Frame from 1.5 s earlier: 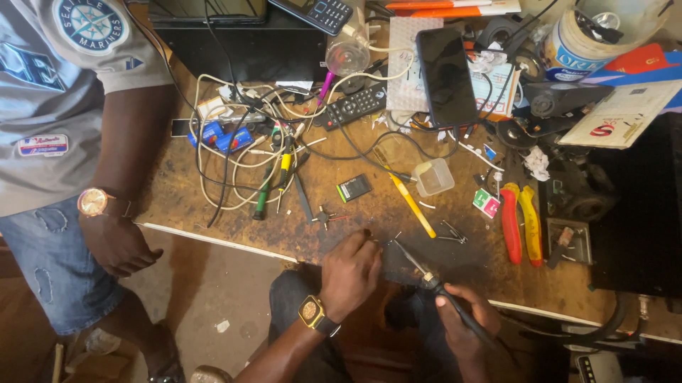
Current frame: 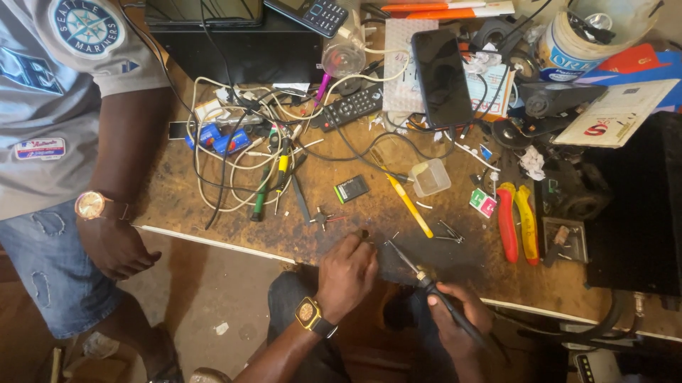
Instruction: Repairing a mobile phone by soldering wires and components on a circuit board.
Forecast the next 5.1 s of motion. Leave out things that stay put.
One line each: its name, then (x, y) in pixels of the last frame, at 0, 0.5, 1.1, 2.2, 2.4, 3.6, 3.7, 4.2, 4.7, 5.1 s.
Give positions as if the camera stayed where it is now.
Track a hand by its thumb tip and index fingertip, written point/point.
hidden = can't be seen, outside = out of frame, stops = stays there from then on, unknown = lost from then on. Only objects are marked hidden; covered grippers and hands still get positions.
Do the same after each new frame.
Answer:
black-handled soldering iron: (430, 287) (429, 288) (431, 288) (434, 287) (434, 286) (439, 278) (439, 280) (413, 248) (387, 229) (386, 227)
small component with red and black wires: (321, 218) (321, 218) (321, 218) (321, 218) (321, 218) (357, 237) (360, 240) (362, 237) stops
left hand: (372, 252)/(368, 256) (370, 253)/(365, 260) (371, 253)/(366, 258) (369, 252)/(366, 256) (369, 252)/(366, 254) (346, 240)/(351, 239) (347, 243)/(354, 243) (346, 240)/(352, 245) (344, 237)/(350, 242) (349, 238)/(352, 238)
right hand: (433, 296)/(441, 288) (431, 298)/(438, 289) (434, 298)/(440, 289) (437, 296)/(444, 288) (439, 295)/(445, 286) (446, 288)/(450, 277) (448, 288)/(452, 278) (398, 266)/(410, 243) (372, 250)/(379, 223) (375, 245)/(380, 219)

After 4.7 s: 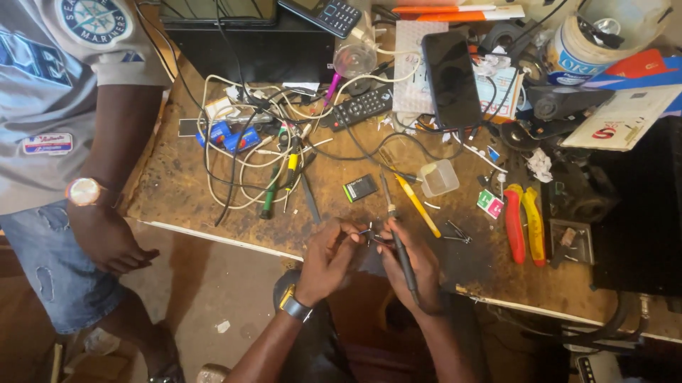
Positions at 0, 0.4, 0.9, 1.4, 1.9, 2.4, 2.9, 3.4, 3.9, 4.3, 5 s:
black-handled soldering iron: (396, 228) (396, 226) (400, 220) (411, 225) (433, 261) (433, 285) (422, 286) stops
left hand: (354, 235)/(360, 240) (359, 236)/(362, 237) (353, 232)/(356, 233) (357, 256)/(358, 256) (361, 255)/(359, 256) (369, 252)/(365, 258) stops
right hand: (381, 248)/(389, 222) (384, 244)/(390, 218) (389, 236)/(399, 210) (405, 242)/(419, 226) (426, 276)/(441, 262) (436, 299)/(443, 288) (423, 298)/(427, 287) stops

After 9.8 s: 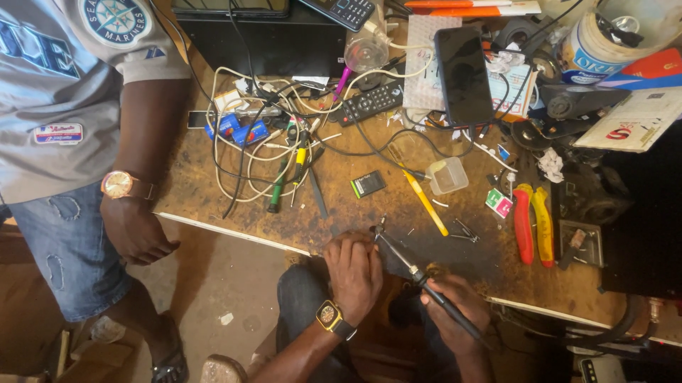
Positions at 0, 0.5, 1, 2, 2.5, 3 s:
black-handled soldering iron: (424, 284) (424, 283) (424, 283) (460, 296) hidden hidden
right hand: (425, 296)/(429, 285) (425, 295)/(430, 284) (424, 295)/(428, 282) (475, 313)/(474, 301) unknown

